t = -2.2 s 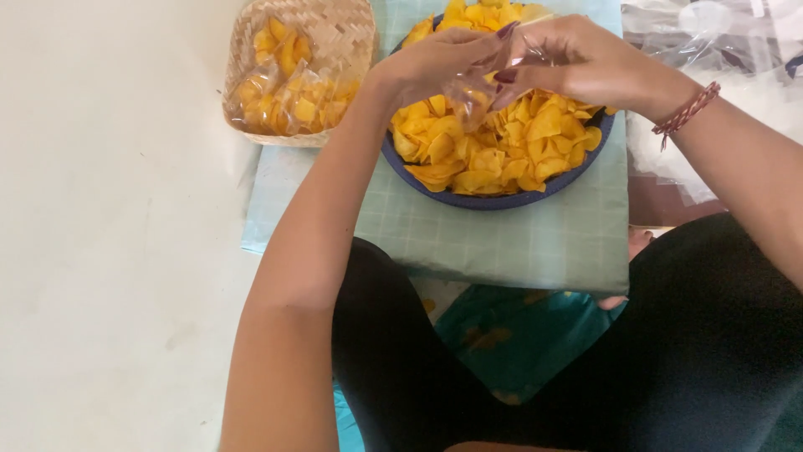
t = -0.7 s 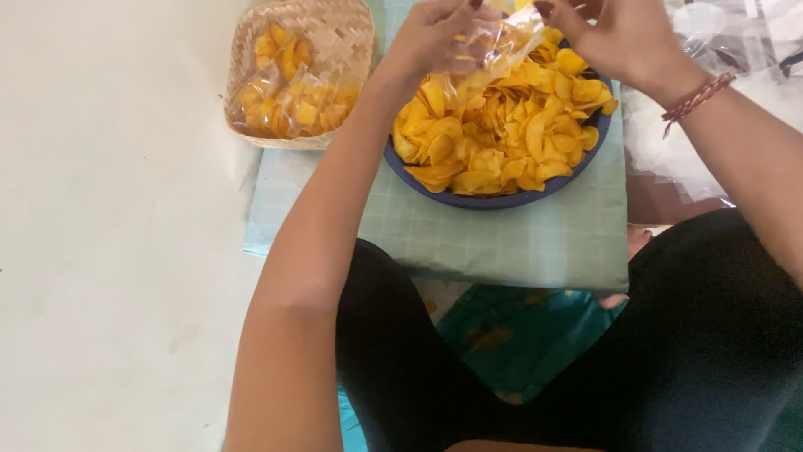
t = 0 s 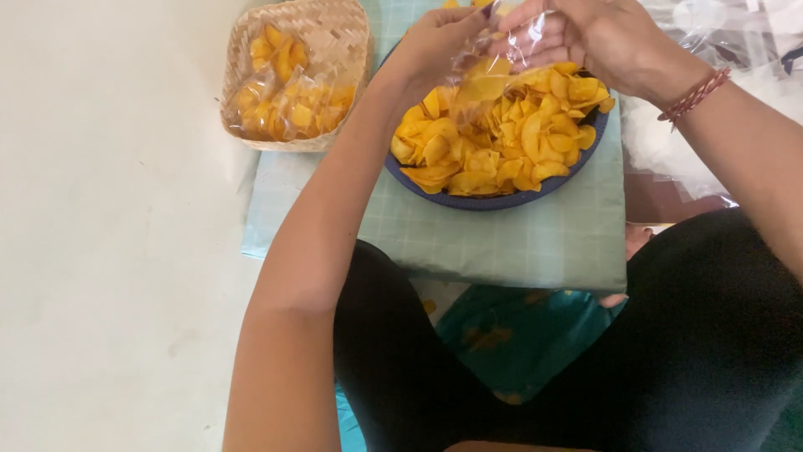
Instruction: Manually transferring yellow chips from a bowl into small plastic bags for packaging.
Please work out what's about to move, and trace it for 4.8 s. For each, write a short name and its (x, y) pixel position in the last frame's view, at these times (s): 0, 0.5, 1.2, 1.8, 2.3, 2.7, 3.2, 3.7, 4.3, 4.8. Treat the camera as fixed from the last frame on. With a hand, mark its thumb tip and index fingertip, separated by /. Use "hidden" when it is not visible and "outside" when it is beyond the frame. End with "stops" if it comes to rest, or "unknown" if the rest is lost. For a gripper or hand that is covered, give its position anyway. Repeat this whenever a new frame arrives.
small clear plastic bag: (492, 65) (499, 25) (473, 27) (454, 18) (454, 26) (483, 36) (487, 32) (506, 48) (494, 34) (481, 37)
handful of yellow chips: hidden hidden hidden (523, 121) (540, 112) (553, 80) (576, 24) (576, 19) (575, 13) (561, 21)
left hand: (493, 5)/(478, 47) outside (453, 20)/outside (433, 15)/outside (436, 19)/outside (451, 38)/outside (463, 31)/outside (480, 54)/(491, 6) (470, 35)/outside (471, 41)/outside
right hand: outside/(502, 28) (546, 17)/(573, 9) (545, 7)/(543, 6) (517, 171)/(511, 131) (536, 123)/(523, 114) (571, 11)/(559, 2) outside (565, 19)/(554, 29) (567, 3)/(575, 7) outside

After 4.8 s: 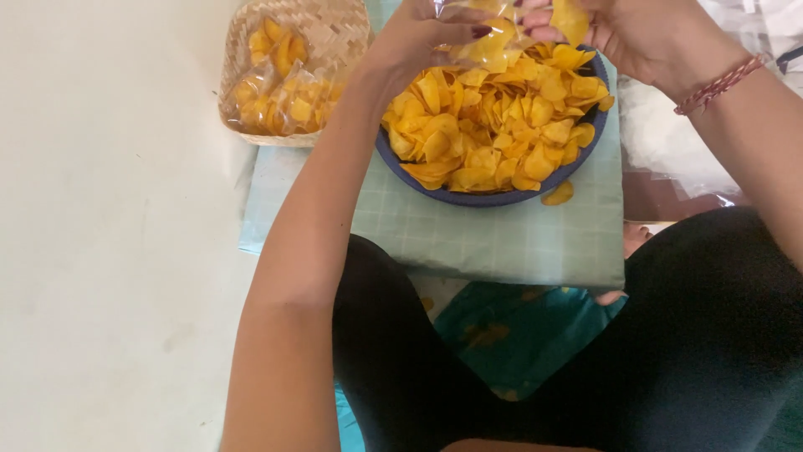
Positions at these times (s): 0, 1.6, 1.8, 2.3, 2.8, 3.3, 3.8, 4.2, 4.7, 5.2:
small clear plastic bag: (487, 35) (518, 52) (512, 49) (458, 22) (471, 26) (476, 25) stops
left hand: (477, 38)/outside (512, 42)/(478, 55) (504, 36)/(512, 38) (445, 7)/outside (455, 14)/outside (462, 9)/outside (463, 14)/outside (462, 14)/outside (459, 15)/outside (461, 17)/outside
right hand: outside (525, 23)/outside (537, 16)/(524, 4) (519, 128)/(519, 57) (519, 110)/(520, 65) (508, 88)/(503, 62) (494, 105)/(489, 75) (490, 121)/(490, 71) (506, 95)/(496, 85) (510, 93)/(504, 90)

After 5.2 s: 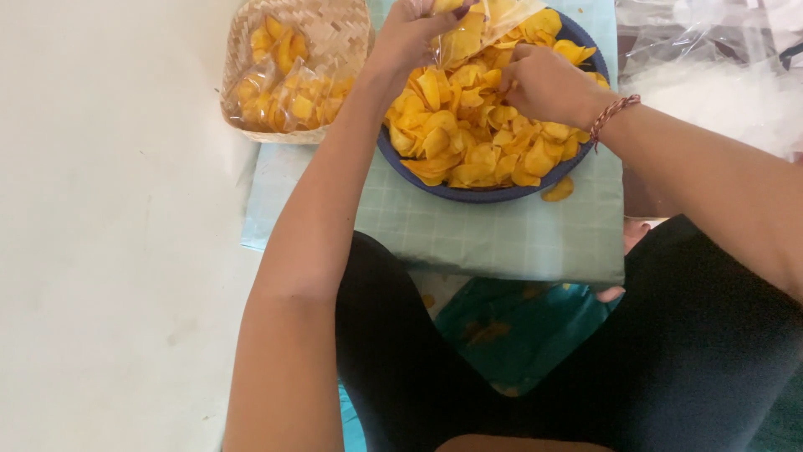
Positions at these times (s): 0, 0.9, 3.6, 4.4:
small clear plastic bag: (477, 28) (476, 29) (490, 36) (497, 43)
left hand: (459, 17)/outside (460, 16)/outside (478, 23)/outside (487, 34)/(491, 24)
right hand: (510, 93)/(504, 90) (496, 76)/(496, 78) (546, 11)/outside (539, 33)/(543, 14)

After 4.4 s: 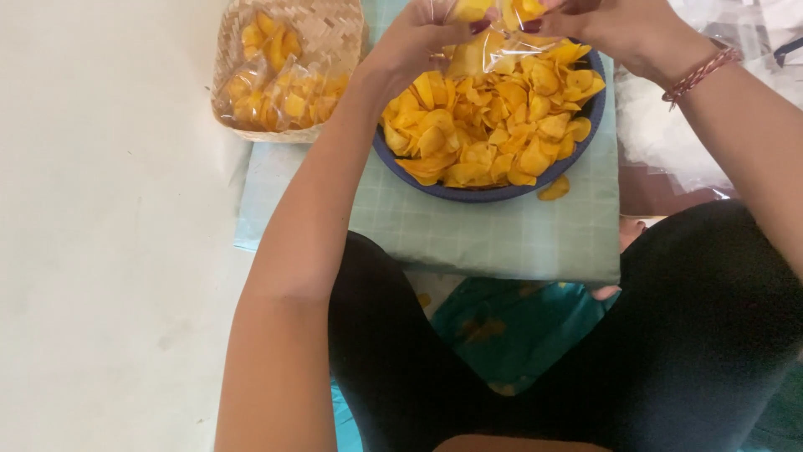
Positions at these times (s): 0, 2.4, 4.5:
small clear plastic bag: (496, 40) (492, 49) (518, 53)
left hand: (485, 31)/(489, 21) (498, 13)/(509, 20) (496, 30)/(514, 39)

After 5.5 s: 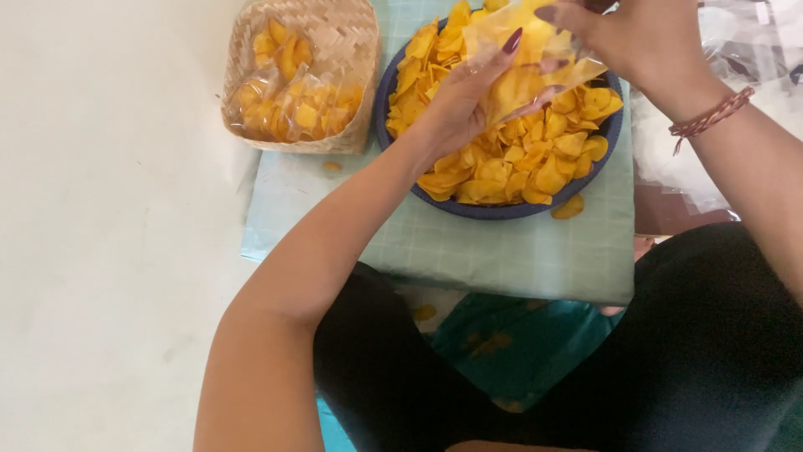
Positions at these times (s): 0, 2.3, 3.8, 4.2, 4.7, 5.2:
small clear plastic bag: (527, 63) (535, 74) (505, 75) (535, 96) (528, 91) (529, 101)
yellow chip: hidden hidden (624, 19) (557, 78) hidden hidden
left hand: (514, 49)/(529, 40) (504, 89)/(527, 71) (494, 92)/(510, 71) (513, 130)/(537, 110) (521, 115)/(525, 114) (517, 118)/(497, 123)
right hand: (544, 8)/(577, 1) (564, 22)/(566, 8) (663, 5)/(660, 20) (564, 62)/(556, 49) (539, 52)/(535, 42) (522, 72)/(513, 67)

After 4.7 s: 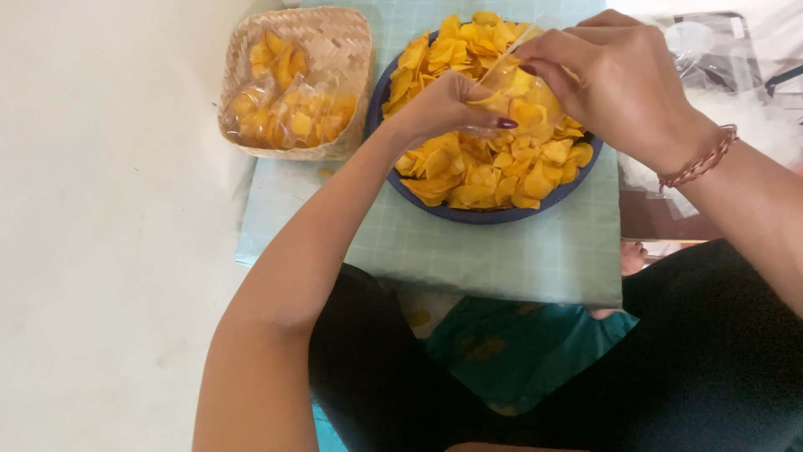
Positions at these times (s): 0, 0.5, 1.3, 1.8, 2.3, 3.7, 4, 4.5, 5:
small clear plastic bag: (517, 100) (518, 111) (515, 124) (516, 121) (508, 68) (512, 78) (558, 36) (347, 24) (297, 43)
left hand: (511, 124)/(515, 123) (507, 126)/(488, 132) (514, 118)/(520, 121) (513, 104)/(527, 103) (478, 35)/(506, 40) (490, 56)/(506, 45) (524, 62)/(530, 28) (386, 13)/outside (289, 63)/(298, 49)
right hand: (526, 64)/(523, 54) (511, 83)/(502, 78) (502, 100)/(501, 91) (513, 87)/(526, 105) (569, 27)/outside (536, 95)/(516, 51) (569, 28)/outside (567, 52)/(553, 38) outside

